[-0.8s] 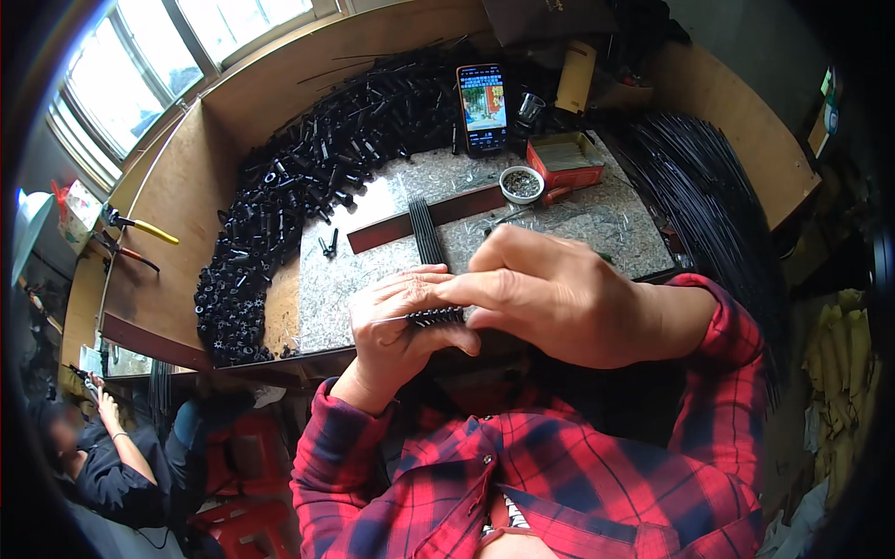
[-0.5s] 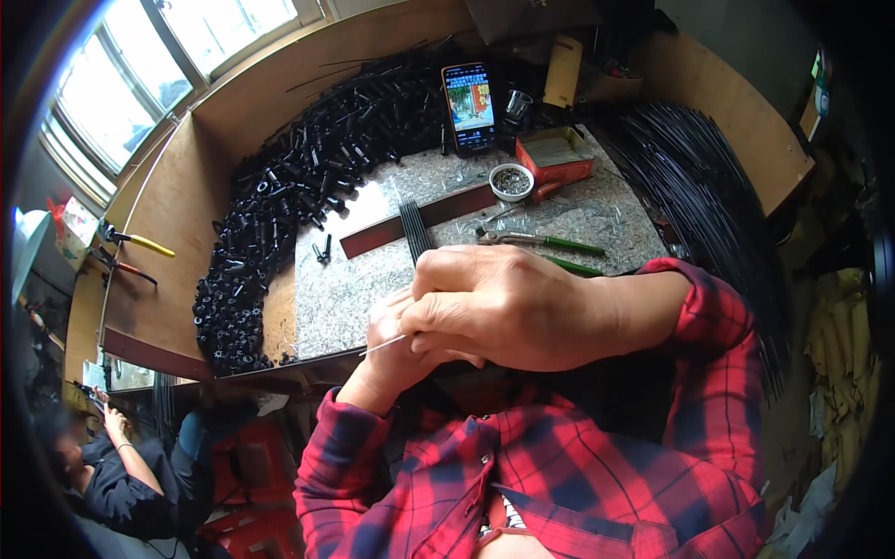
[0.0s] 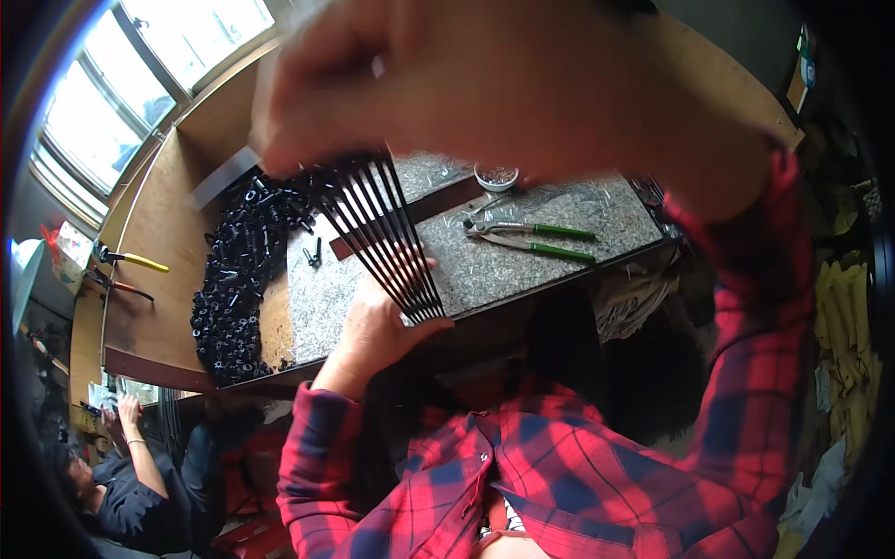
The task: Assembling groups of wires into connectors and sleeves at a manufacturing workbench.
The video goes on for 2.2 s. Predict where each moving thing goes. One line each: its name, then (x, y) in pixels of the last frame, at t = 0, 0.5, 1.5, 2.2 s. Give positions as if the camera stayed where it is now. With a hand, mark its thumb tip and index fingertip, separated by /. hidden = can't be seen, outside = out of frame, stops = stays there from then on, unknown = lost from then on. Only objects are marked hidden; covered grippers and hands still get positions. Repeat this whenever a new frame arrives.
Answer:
bundle of thin black rods: (385, 245) (389, 292) (501, 198) (443, 301)
thin silver wire pin: (228, 176) (464, 348) hidden hidden
left hand: (446, 324)/(431, 261) (390, 264)/(394, 260) (479, 378)/(490, 364) (433, 308)/(420, 248)
right hand: (305, 198)/(323, 170) outside (455, 276)/(462, 282) (446, 386)/(448, 369)

